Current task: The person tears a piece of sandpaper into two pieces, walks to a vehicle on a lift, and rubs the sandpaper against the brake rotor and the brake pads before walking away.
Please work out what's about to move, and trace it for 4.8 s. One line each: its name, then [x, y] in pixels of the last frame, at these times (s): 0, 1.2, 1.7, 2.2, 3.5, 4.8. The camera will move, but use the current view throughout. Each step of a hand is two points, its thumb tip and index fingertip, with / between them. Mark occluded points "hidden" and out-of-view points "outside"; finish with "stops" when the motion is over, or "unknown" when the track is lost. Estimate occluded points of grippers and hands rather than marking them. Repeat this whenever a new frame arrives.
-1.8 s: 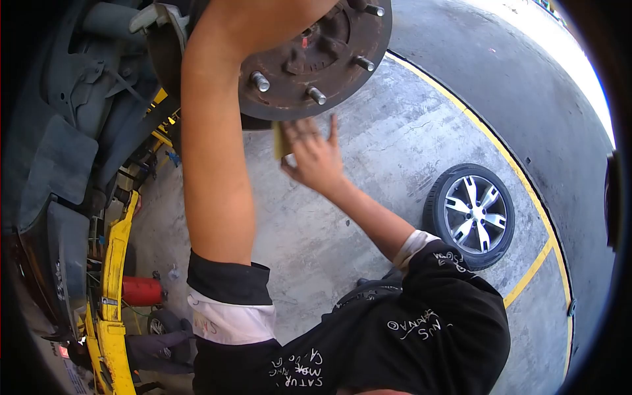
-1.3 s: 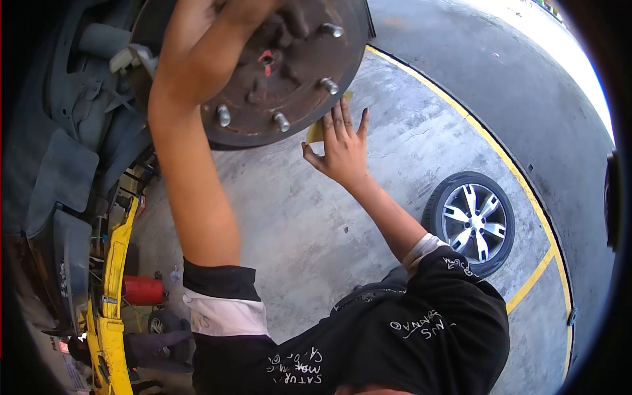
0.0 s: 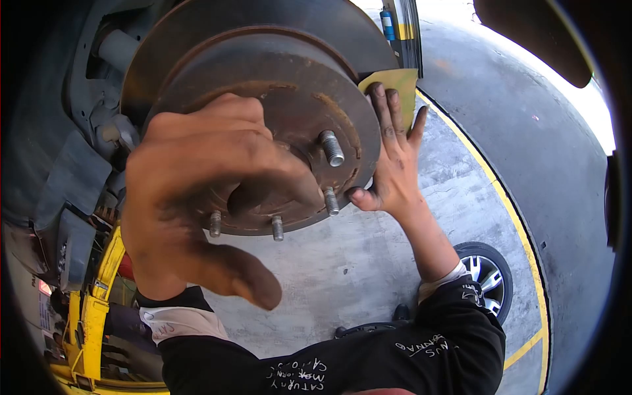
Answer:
sandpaper piece, dark with yellow backing: [397, 91] [268, 230] [395, 157] [387, 167] [441, 168] [138, 163]
rusty brake rotor with wheel studs: [262, 117] [248, 148] [249, 143] [247, 145] [282, 117] [216, 159]
left hand: [271, 305]/[290, 187] [134, 314]/[196, 225] [125, 305]/[197, 230] [122, 307]/[198, 232] [269, 313]/[231, 277] [128, 174]/[142, 153]
right hand: [343, 187]/[366, 97] [260, 257]/[268, 220] [341, 207]/[367, 160] [357, 202]/[354, 175] [462, 157]/[452, 157] [96, 87]/[123, 136]

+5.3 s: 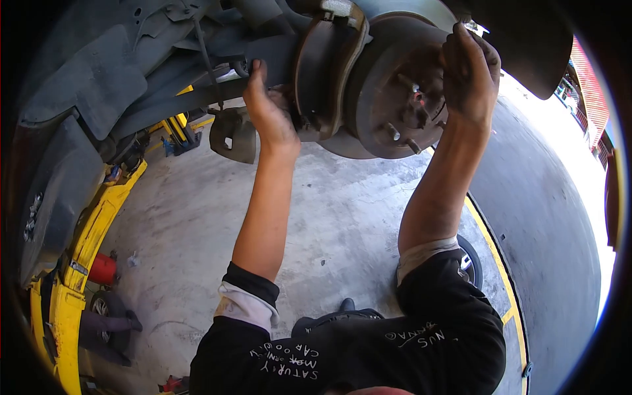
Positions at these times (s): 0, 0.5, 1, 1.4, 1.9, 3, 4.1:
sandpaper piece, dark with yellow backing: [271, 59] [271, 60] [271, 58] [271, 59] [279, 42] [279, 55] [261, 88]
left hand: [249, 64]/[269, 52] [250, 68]/[276, 53] [254, 70]/[280, 59] [252, 72]/[282, 62] [258, 61]/[275, 51] [261, 67]/[266, 71] [255, 107]/[240, 88]
right hand: [464, 30]/[464, 60] [412, 91]/[443, 48] [419, 89]/[445, 52] [426, 89]/[439, 52] [419, 82]/[447, 56] [447, 67]/[464, 80] [426, 136]/[393, 121]

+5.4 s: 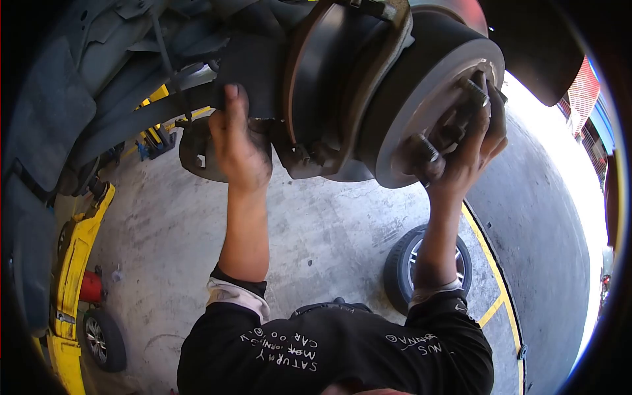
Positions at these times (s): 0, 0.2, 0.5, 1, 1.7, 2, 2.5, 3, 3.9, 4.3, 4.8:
sandpaper piece, dark with yellow backing: [249, 75] [248, 76] [253, 73] [247, 79] [247, 81] [249, 82] [254, 79] [252, 76] [154, 180] [301, 339] outside
rusty brake rotor with wheel studs: [400, 94] [401, 98] [402, 96] [397, 92] [400, 97] [398, 97] [389, 90] [408, 97] [402, 126] stops
left hand: [227, 100]/[237, 88] [231, 98]/[238, 86] [221, 93]/[236, 77] [230, 100]/[256, 77] [244, 119]/[225, 90] [245, 132]/[228, 99] [251, 126]/[233, 91] [252, 119]/[231, 91] [138, 199]/[171, 207] [285, 337]/[294, 341] [229, 394]/outside
right hand: [414, 153]/[474, 86] [426, 139]/[483, 95] [426, 191]/[491, 110] [420, 175]/[409, 136] [407, 141]/[408, 128] [418, 176]/[446, 97] [439, 99]/[454, 74] [444, 105]/[475, 77] [424, 237]/[415, 233] [299, 324]/[291, 342] [232, 394]/outside

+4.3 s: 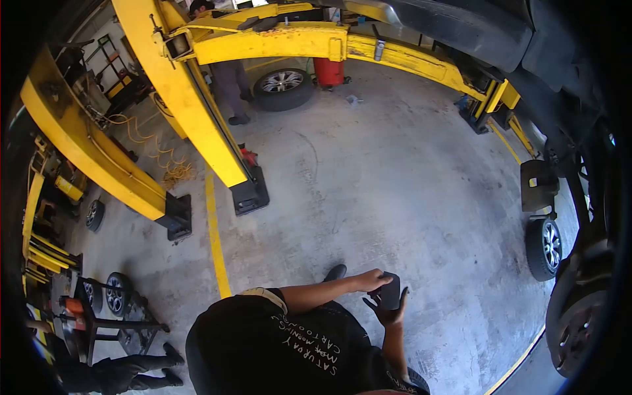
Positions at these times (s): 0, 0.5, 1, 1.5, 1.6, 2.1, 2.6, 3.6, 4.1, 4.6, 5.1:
sandpaper piece, dark with yellow backing: [390, 291] [328, 234] [270, 76] [261, 39] [267, 36] [255, 34] [240, 31] outside hidden hidden hidden
dark gray brake pad: hidden [241, 25] [245, 22] hidden hidden hidden [211, 29] outside outside hidden hidden
left hand: [395, 276]/[384, 284] [330, 219]/[314, 225] [242, 14]/[238, 16] [255, 16]/[252, 16] [255, 18]/[252, 16] [251, 19]/[248, 15] [213, 30]/[217, 24] outside unknown
right hand: [407, 289]/[385, 282] [331, 222]/[321, 218] [261, 55]/[264, 66] [257, 25]/[259, 28] [259, 26]/[261, 30] [260, 26]/[260, 31] [236, 26]/[241, 32] outside unknown

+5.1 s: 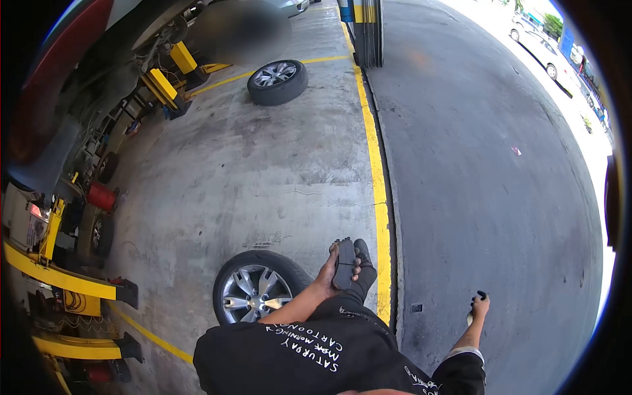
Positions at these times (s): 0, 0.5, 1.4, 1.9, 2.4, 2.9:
sandpaper piece, dark with yellow backing: [479, 299] [442, 162] [374, 54] [330, 29] [301, 17] hidden
dark gray brake pad: [344, 264] [355, 94] [315, 26] [295, 14] [275, 17] [245, 18]
left hand: [335, 244]/[358, 251] [346, 82]/[362, 90] [308, 23]/[316, 26] [289, 13]/[295, 14] [269, 17]/[273, 18] [241, 19]/[243, 20]
right hand: [475, 296]/[476, 295] [422, 203]/[421, 209] [371, 53]/[372, 55] [347, 36]/[347, 37] [299, 17]/[301, 18] [278, 23]/[278, 25]

